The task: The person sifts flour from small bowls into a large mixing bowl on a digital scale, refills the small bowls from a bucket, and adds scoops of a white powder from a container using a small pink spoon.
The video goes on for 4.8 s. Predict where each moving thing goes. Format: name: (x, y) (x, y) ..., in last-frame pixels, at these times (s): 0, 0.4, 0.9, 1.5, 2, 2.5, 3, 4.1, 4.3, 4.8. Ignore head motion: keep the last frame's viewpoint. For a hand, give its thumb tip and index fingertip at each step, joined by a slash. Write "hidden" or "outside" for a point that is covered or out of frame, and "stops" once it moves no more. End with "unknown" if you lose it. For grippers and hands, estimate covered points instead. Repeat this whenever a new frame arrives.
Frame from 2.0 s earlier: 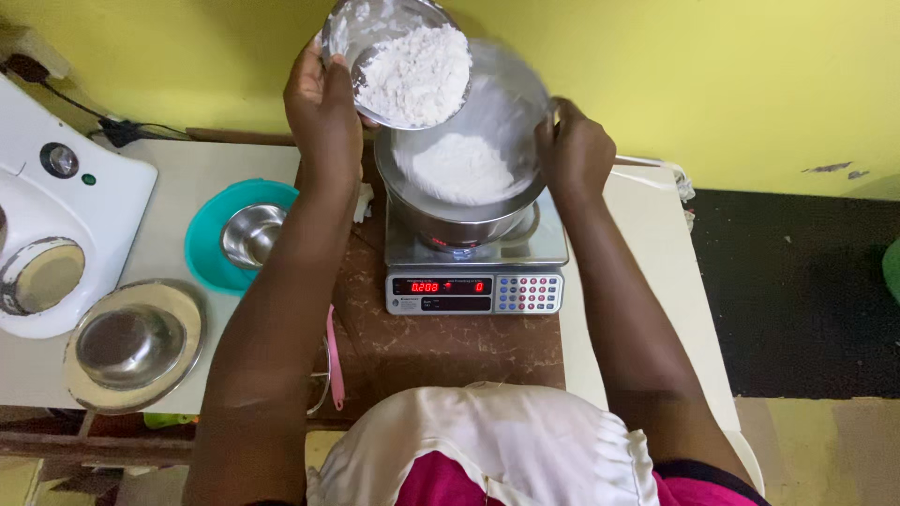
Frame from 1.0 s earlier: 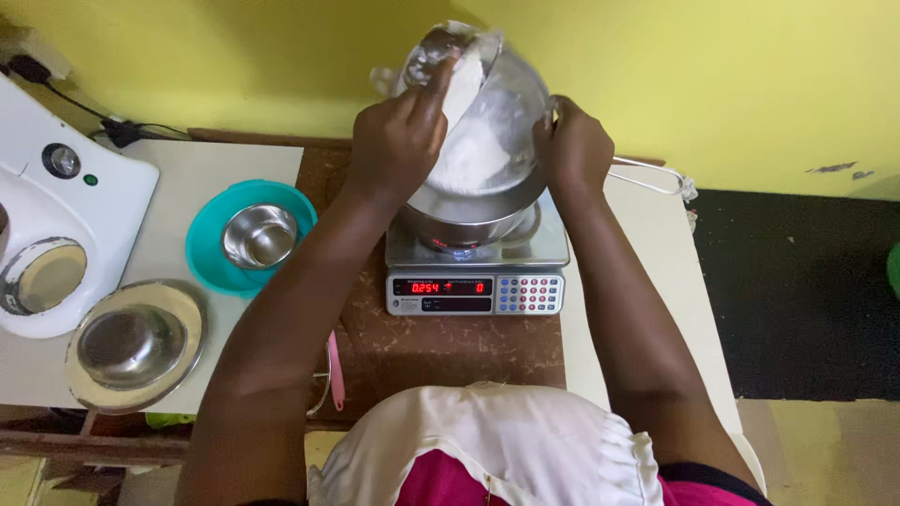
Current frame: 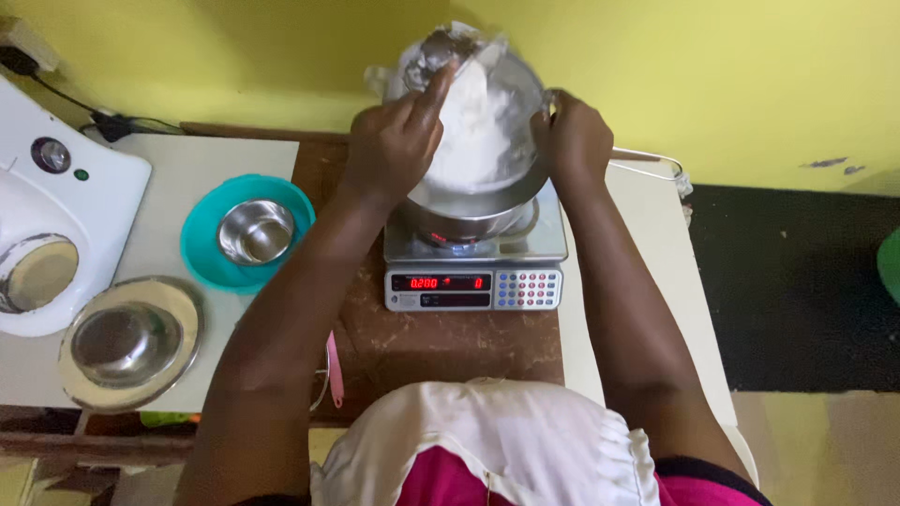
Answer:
small flour-dusted steel bowl: (451, 65) (431, 75) (398, 62) (432, 77) (429, 96) (424, 88) (456, 93) (371, 69) (369, 76) (367, 113)
metal sieve with wire handle: (478, 122) (473, 133) (475, 114) (473, 134) (475, 138) (483, 123) (465, 141) (478, 104) (472, 119) (481, 134)
left hand: (426, 108)/(447, 71) (392, 90)/(389, 40) (343, 70)/(325, 25) (363, 56)/(365, 62) (360, 66)/(350, 90) (357, 48)/(347, 67) (435, 124)/(465, 91) (315, 81)/(312, 55) (305, 81)/(305, 60) (312, 92)/(310, 110)
right hand: (547, 120)/(547, 110) (549, 125)/(548, 112) (549, 120)/(548, 112) (559, 116)/(558, 105) (563, 115)/(565, 105) (557, 108)/(561, 88) (533, 131)/(538, 131) (550, 113)/(555, 94) (554, 108)/(560, 90) (575, 104)/(592, 125)

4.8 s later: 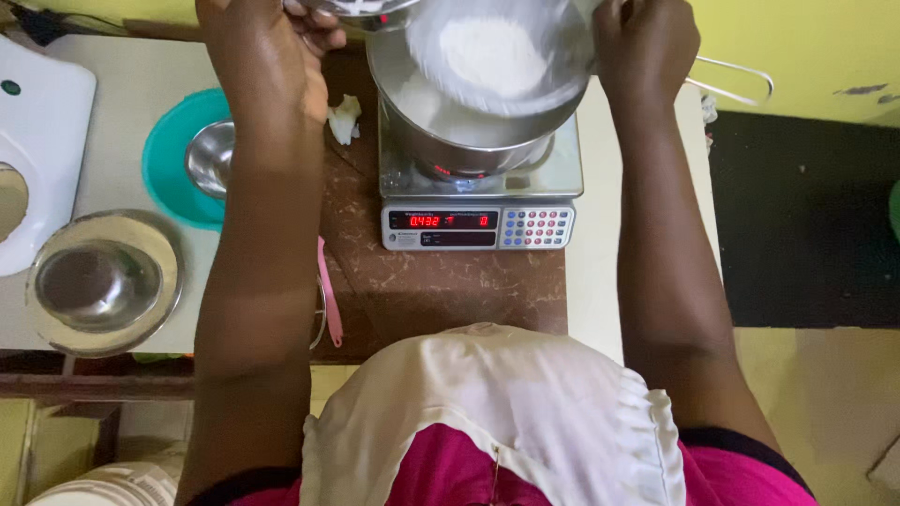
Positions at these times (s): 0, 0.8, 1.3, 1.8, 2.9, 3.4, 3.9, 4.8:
small flour-dusted steel bowl: (361, 10) outside (522, 84) (673, 392) (612, 394) (624, 392) (638, 391) (825, 474)
metal sieve with wire handle: (499, 42) (479, 63) (462, 58) (445, 52) stops
left hand: outside/(284, 2) outside (453, 57)/(460, 43) (702, 334)/(701, 327) (707, 372)/(708, 343) unknown
right hand: (619, 3)/(638, 33) (563, 38)/(569, 49) (718, 105)/(647, 78) (727, 378)/(690, 363) (616, 411)/(617, 409) (613, 379)/(618, 376) (658, 402)/(645, 398) outside/(842, 487)

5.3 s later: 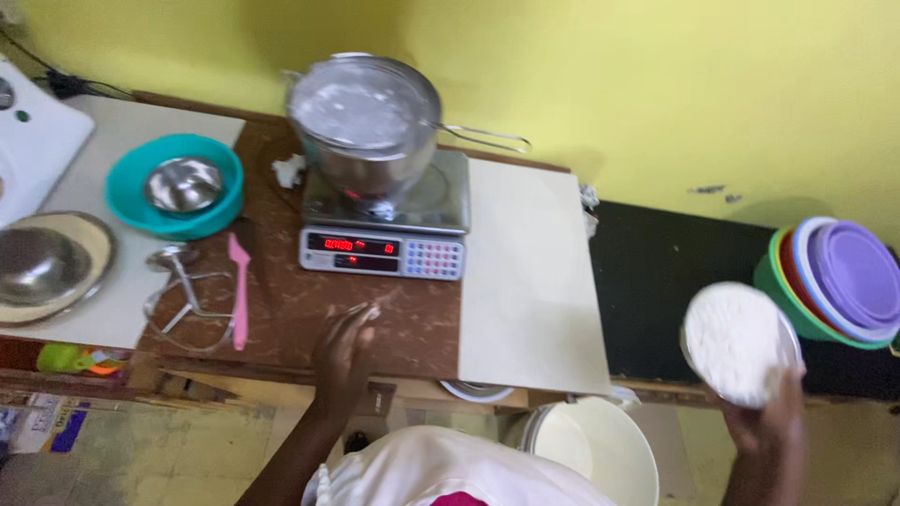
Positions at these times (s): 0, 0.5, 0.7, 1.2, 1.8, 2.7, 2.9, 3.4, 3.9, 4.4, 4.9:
small flour-dusted steel bowl: (740, 346) (433, 95) (397, 71) (362, 89) (388, 55) (278, 195) (259, 218) (211, 247) (191, 243) stops
metal sieve with wire handle: (359, 105) (359, 105) (359, 105) (359, 105) (359, 105) (359, 105) (365, 122) (384, 122) (403, 118) (407, 122) (397, 118)
left hand: (372, 333)/(384, 313) (180, 328)/(197, 301) (162, 340)/(178, 315) (193, 304)/(209, 284) (223, 278)/(238, 260) (208, 190)/(257, 181) (210, 229)/(237, 215) (172, 263)/(193, 252) (149, 261)/(195, 258) (155, 273)/(202, 291) (161, 276)/(201, 293)
right hand: (739, 388)/(787, 345) (471, 81)/(462, 86) (425, 49)/(431, 51) (387, 86)/(362, 49) (409, 63)/(401, 18) (324, 131)/(316, 148) (374, 94)/(388, 97) (436, 103)/(439, 108) (451, 98)/(450, 97) (463, 96)/(473, 113) (454, 99)/(457, 107)

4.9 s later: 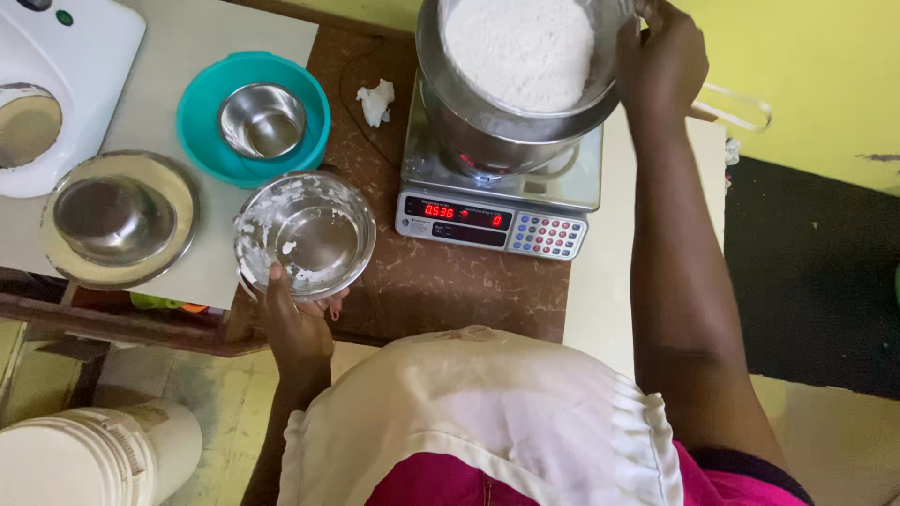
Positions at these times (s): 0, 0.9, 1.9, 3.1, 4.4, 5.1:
small flour-dusted steel bowl: (304, 236) (318, 233) (314, 230) (326, 228) stops
left hand: (284, 277)/(321, 287) (304, 270)/(320, 258) (287, 265)/(329, 274) (318, 275)/(314, 255) (314, 263)/(313, 243) (334, 280)/(301, 255)
right hand: (642, 30)/(644, 44) (649, 18)/(643, 15) (645, 18)/(645, 29) (645, 25)/(658, 59) stops

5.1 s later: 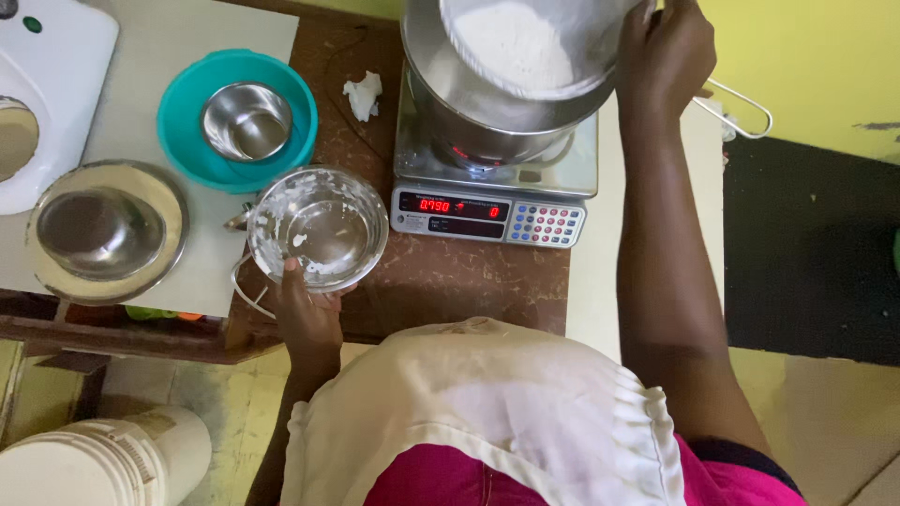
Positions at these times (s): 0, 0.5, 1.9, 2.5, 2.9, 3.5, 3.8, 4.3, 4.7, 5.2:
small flour-dusted steel bowl: (318, 229) (319, 229) (321, 228) (327, 225) (328, 223) (327, 225) (327, 229) (326, 231) (328, 238) (366, 256)
metal sieve with wire handle: (532, 31) (528, 42) (537, 30) (532, 26) (543, 9) (541, 9) (528, 27) (543, 12) (543, 19) (772, 132)
left hand: (330, 282)/(293, 260) (329, 276)/(306, 250) (329, 282)/(301, 255) (324, 281)/(310, 250) (323, 281)/(306, 250) (324, 281)/(307, 250) (323, 281)/(306, 254) (319, 286)/(306, 252) (321, 282)/(295, 246) (342, 298)/(335, 266)
right hand: (649, 10)/(660, 40) (651, 4)/(669, 42) (661, 1)/(677, 26) outside/(672, 32) outside/(678, 25) outside/(666, 2) outside/(672, 8) outside/(682, 14) outside/(694, 14) (860, 169)/(846, 176)

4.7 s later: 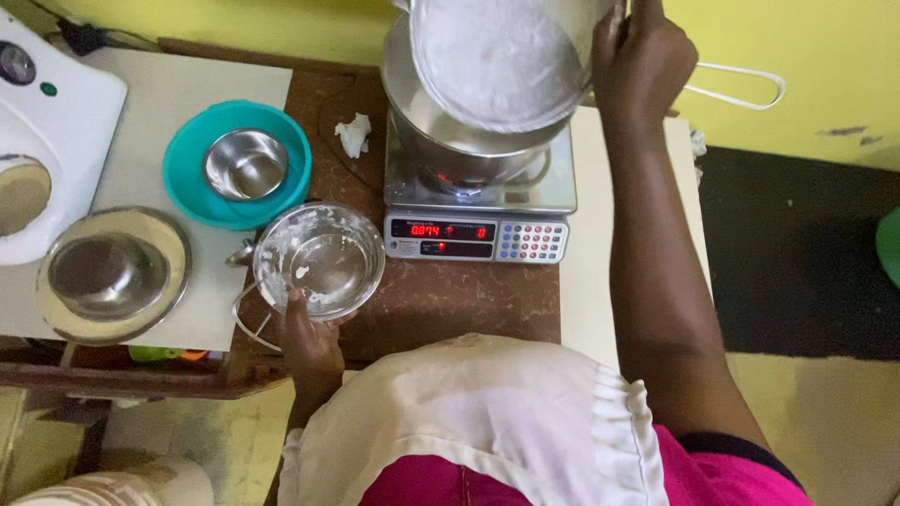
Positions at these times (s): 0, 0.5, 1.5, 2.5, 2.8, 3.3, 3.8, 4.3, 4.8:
small flour-dusted steel bowl: (319, 261) (356, 277) (606, 292) (445, 282) (383, 293) (384, 285) (583, 331) (729, 452) (763, 468)
metal sieve with wire handle: (502, 51) (720, 134) (808, 262) (818, 91) (531, 31) (480, 71) (495, 85) hidden hidden
left hand: (314, 304)/(287, 271) (335, 318)/(327, 289) (596, 322)/(583, 296) (431, 340)/(418, 310) (366, 355)/(359, 323) (358, 336)/(351, 308) (558, 309)/(557, 279) (770, 383)/(769, 355) (637, 418)/(665, 345)
right hand: (630, 7)/(634, 37) (806, 162)/(795, 169) (780, 318)/(842, 303) (828, 152)/(817, 180) (643, 39)/(625, 29) (577, 64)/(588, 56) (635, 323)/(611, 307) (741, 476)/(743, 482) (769, 478)/(772, 469)

